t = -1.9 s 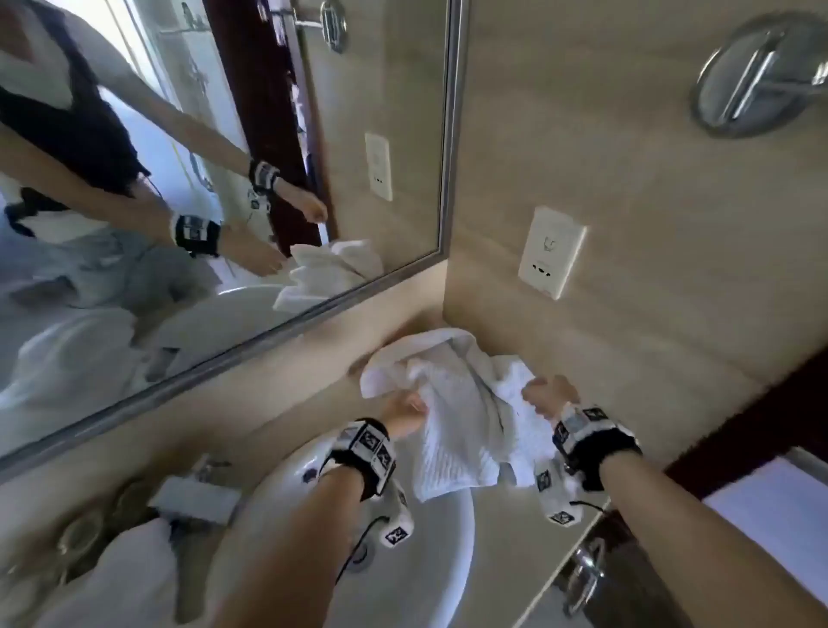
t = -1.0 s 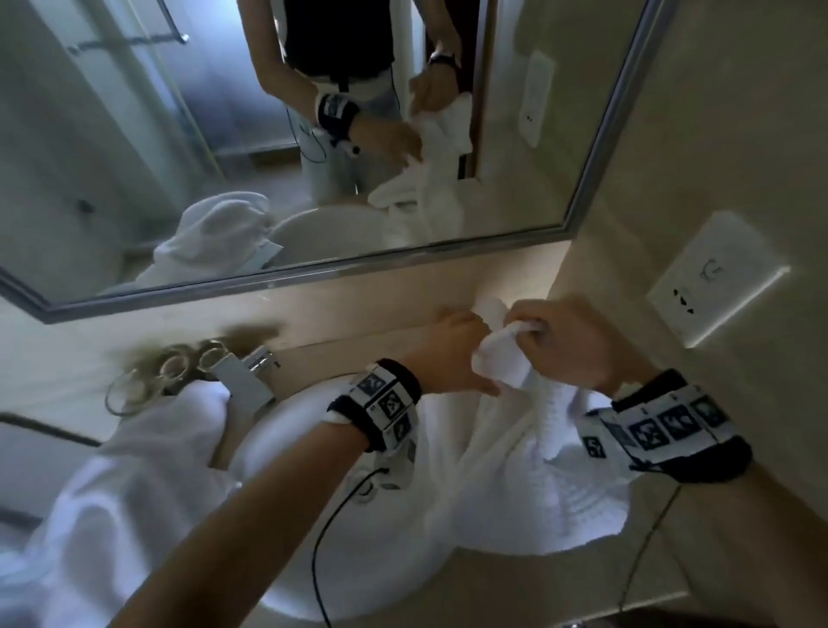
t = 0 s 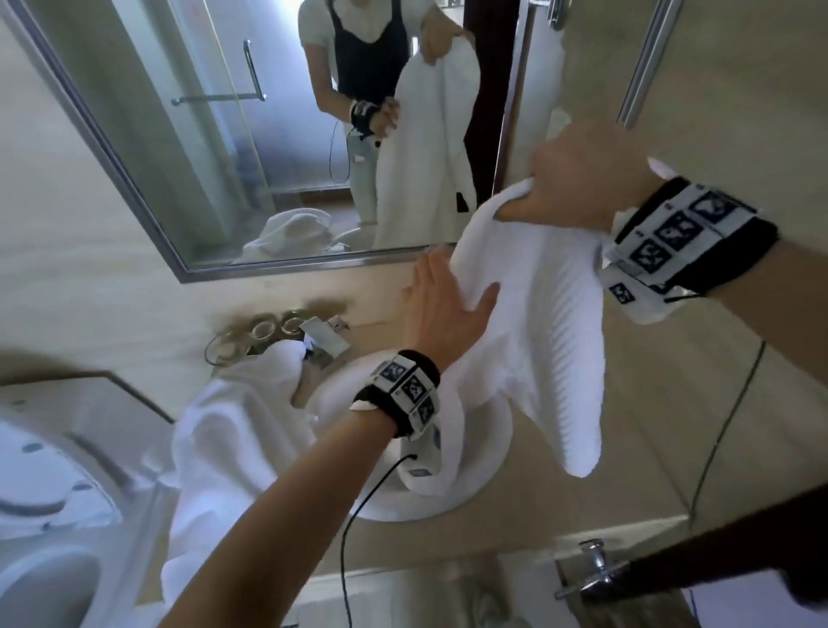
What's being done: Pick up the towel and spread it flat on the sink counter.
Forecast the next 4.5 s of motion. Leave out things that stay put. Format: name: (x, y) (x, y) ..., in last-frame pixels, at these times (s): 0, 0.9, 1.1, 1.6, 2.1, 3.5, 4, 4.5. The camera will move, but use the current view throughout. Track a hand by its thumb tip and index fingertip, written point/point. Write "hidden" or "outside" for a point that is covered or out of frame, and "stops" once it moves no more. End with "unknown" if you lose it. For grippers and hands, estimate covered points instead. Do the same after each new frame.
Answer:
white textured towel: (524, 324) (458, 365) (437, 351) (391, 255) (430, 416) (472, 411) (479, 422) (438, 406)
left hand: (487, 290)/(449, 260) (329, 382)/(325, 377) (265, 331)/(268, 323) (137, 167)/(147, 159) (260, 531)/(265, 507) (278, 407)/(270, 431) (329, 408)/(327, 414) (251, 383)/(273, 354)
right hand: (497, 198)/(563, 193) (538, 217)/(584, 224) (574, 234)/(581, 215) (635, 144)/(637, 141) (614, 403)/(615, 397) (343, 476)/(343, 476) unknown

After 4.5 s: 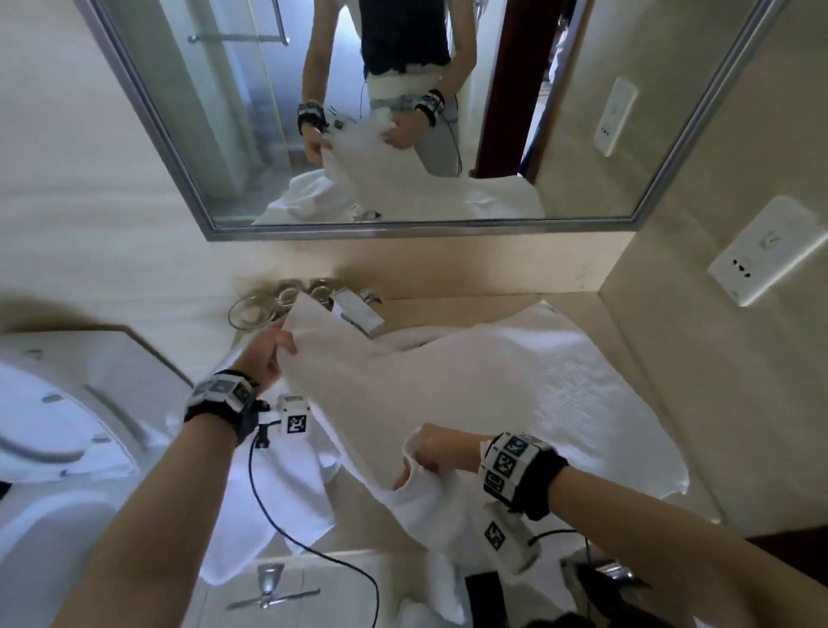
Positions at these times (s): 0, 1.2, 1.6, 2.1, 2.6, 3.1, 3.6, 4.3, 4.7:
white textured towel: (485, 395) (433, 430) (416, 373) (437, 376) (405, 416) (424, 409) (428, 403) (409, 399) (417, 390)
left hand: (293, 356)/(312, 326) (236, 391)/(232, 387) (242, 394)/(240, 396) (252, 383)/(238, 379) (264, 386)/(256, 403) (262, 380)/(247, 389) (263, 374)/(257, 392) (244, 395)/(243, 409) (227, 392)/(230, 400)
right hand: (415, 469)/(412, 485) (267, 398)/(269, 386) (236, 395)/(250, 392) (247, 380)/(254, 383) (421, 306)/(421, 317) (572, 377)/(560, 369) (552, 328)/(558, 324) (492, 300)/(501, 301) (536, 301)/(548, 296)

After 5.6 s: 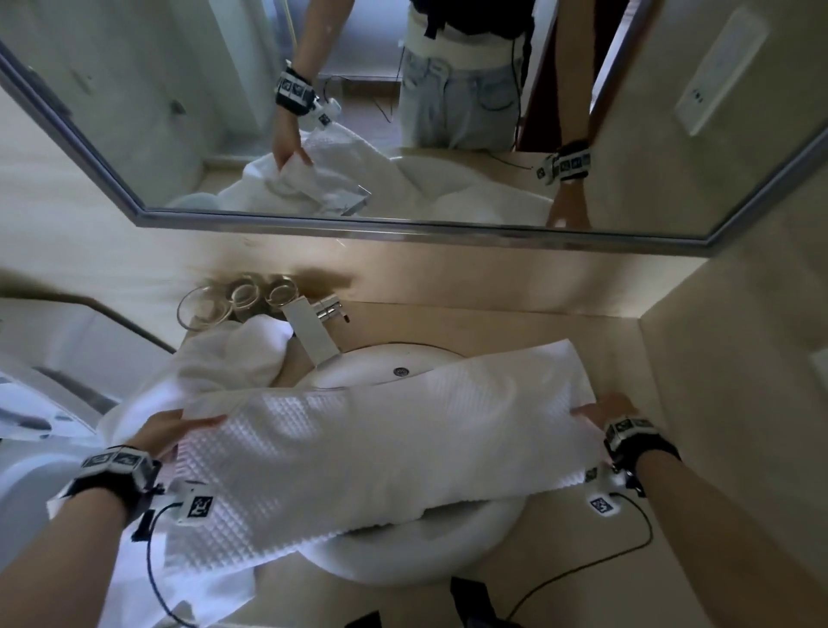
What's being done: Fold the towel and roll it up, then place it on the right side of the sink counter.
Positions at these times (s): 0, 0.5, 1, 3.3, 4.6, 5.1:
white textured towel: (395, 447) (438, 457) (446, 460) (364, 529) (388, 516) (403, 509)
left hand: (231, 423)/(204, 422) (225, 486)/(223, 470) (243, 514)/(241, 486) (160, 602)/(156, 616) (263, 497)/(249, 500) (276, 499)/(279, 491)
right hand: (568, 413)/(591, 416) (670, 351)/(669, 352) (591, 426)/(631, 431) (385, 593)/(396, 606) outside outside

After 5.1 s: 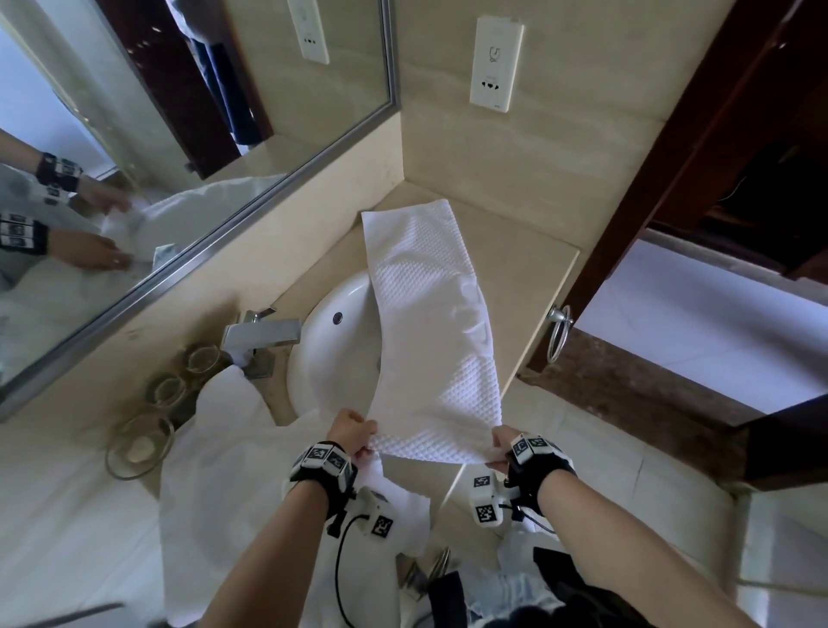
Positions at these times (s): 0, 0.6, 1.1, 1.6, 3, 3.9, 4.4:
white textured towel: (431, 334) (434, 332) (431, 322) (433, 318) (430, 296) (455, 274) (485, 253)
left hand: (372, 430)/(367, 423) (389, 453)/(400, 435) (394, 408)/(389, 419) (401, 394)/(388, 408) (402, 355)/(396, 372) (479, 317)/(454, 326) (525, 283)/(516, 294)
right hand: (492, 446)/(489, 448) (511, 440)/(496, 428) (501, 396)/(492, 418) (492, 395)/(496, 406) (484, 343)/(496, 355) (524, 290)/(533, 307) (546, 262)/(552, 273)

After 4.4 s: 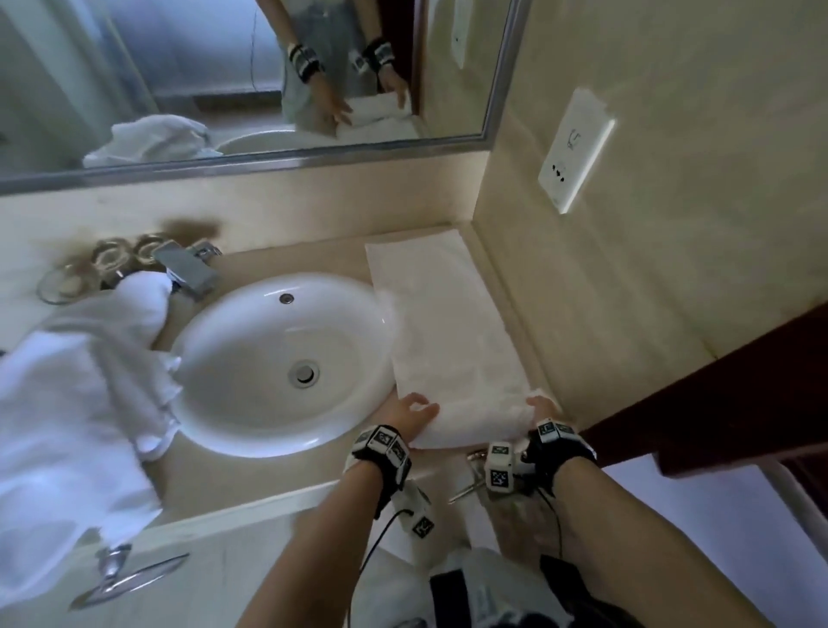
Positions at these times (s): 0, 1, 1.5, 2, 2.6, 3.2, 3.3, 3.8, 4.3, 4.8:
white textured towel: (450, 343) (448, 332) (445, 325) (446, 318) (461, 322) (456, 328) (456, 328) (452, 325) (456, 320) (453, 312)
left hand: (441, 404)/(432, 407) (483, 405)/(451, 399) (474, 406)/(456, 369) (462, 376)/(457, 371) (478, 396)/(469, 350) (456, 353)/(449, 360) (469, 350)/(446, 352) (469, 377)/(446, 363) (467, 344)/(457, 336) (452, 336)/(451, 330)
right hand: (515, 403)/(527, 419) (519, 355)/(526, 351) (485, 405)/(470, 375) (488, 396)/(471, 349) (485, 371)/(480, 349) (491, 395)/(472, 360) (495, 388)/(473, 361) (462, 356)/(477, 358) (484, 385)/(472, 348) (473, 346)/(461, 304)

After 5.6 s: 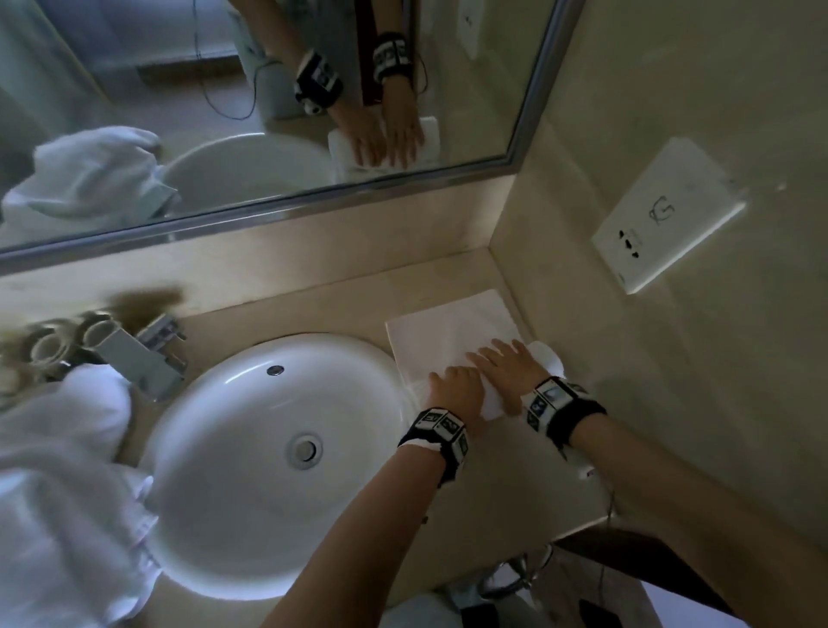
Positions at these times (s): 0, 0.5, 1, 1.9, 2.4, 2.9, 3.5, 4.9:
white textured towel: (466, 360) (463, 339) (460, 333) (449, 313) (450, 310) (450, 304) (440, 269) (435, 264)
left hand: (479, 415)/(466, 375) (477, 374)/(463, 330) (455, 370)/(454, 315) (427, 353)/(431, 302) (431, 347)/(432, 294) (431, 341)/(437, 296) (426, 303)/(428, 256) (351, 242)/(358, 262)
right hand: (502, 406)/(472, 348) (483, 368)/(472, 329) (483, 364)/(472, 306) (449, 333)/(439, 275) (497, 354)/(449, 284) (477, 333)/(450, 287) (457, 299)/(447, 242) (488, 266)/(497, 219)

